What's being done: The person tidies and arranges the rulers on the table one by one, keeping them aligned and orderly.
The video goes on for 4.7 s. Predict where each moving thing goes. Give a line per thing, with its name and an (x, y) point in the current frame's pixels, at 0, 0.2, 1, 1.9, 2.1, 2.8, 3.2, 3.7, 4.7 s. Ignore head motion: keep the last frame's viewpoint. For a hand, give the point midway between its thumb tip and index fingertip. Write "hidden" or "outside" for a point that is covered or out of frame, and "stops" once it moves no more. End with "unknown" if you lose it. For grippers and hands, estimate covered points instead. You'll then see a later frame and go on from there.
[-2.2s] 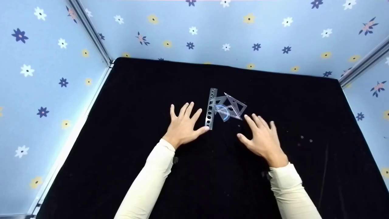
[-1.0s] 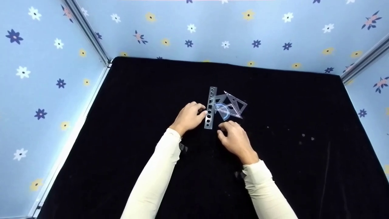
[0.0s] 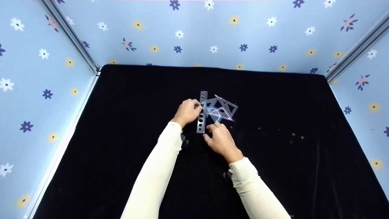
left hand: (196, 104) (196, 101) (196, 93) (199, 88) (199, 89) (198, 89) (196, 91) (193, 91) (192, 91)

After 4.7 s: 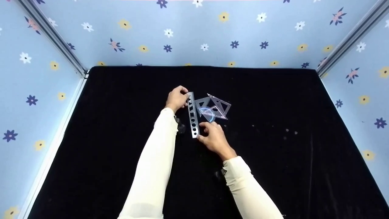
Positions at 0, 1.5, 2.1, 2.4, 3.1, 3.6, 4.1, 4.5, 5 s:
straight stencil ruler: (193, 114) (193, 115) (193, 115) (192, 115) (190, 115) (186, 118) (183, 121) (181, 123) (180, 123)
left hand: (184, 91) (184, 92) (183, 92) (183, 92) (178, 93) (174, 95) stops
right hand: (194, 128) (192, 129) (192, 129) (192, 129) (192, 131) (188, 134) (184, 138) (182, 140) (179, 143)

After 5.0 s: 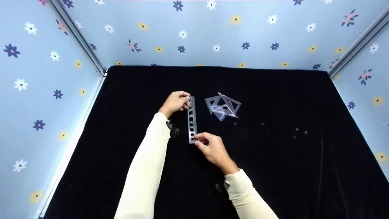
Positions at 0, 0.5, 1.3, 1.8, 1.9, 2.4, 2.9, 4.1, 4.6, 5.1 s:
straight stencil ruler: (192, 119) (188, 123) (183, 125) (182, 126) (182, 126) (183, 128) (183, 127) (182, 128) stops
left hand: (185, 94) (184, 98) (179, 99) (179, 100) (179, 101) (178, 102) stops
right hand: (191, 137) (184, 142) (180, 144) (178, 145) (178, 145) (177, 147) stops

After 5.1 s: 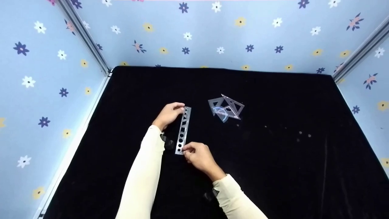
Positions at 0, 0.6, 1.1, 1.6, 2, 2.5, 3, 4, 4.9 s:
left hand: (180, 104) (180, 105) (181, 106) (180, 105) (180, 104) (184, 103) (202, 103) (218, 110) (214, 109)
right hand: (179, 149) (179, 148) (182, 147) (193, 138) (202, 131) (213, 126) (226, 120) (236, 118) (234, 118)

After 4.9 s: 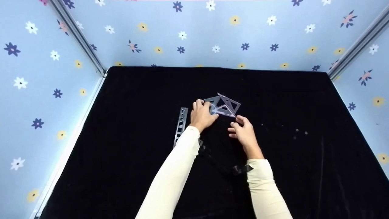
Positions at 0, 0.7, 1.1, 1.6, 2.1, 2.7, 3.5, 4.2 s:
blue protractor: (213, 109) (208, 105) stops
left hand: (210, 108) (206, 107) (207, 108) (208, 109) (208, 112) stops

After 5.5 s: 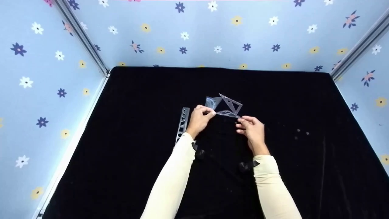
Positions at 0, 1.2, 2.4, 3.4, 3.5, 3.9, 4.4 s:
pink isosceles set square: (227, 114) (227, 115) (225, 116) (218, 121) (217, 121) (214, 123) (211, 126)
left hand: (210, 110) (210, 112) (208, 116) (201, 121) (200, 121) (197, 123) (193, 126)
right hand: (237, 116) (236, 118) (234, 120) (227, 122) (227, 122) (224, 125) (221, 126)

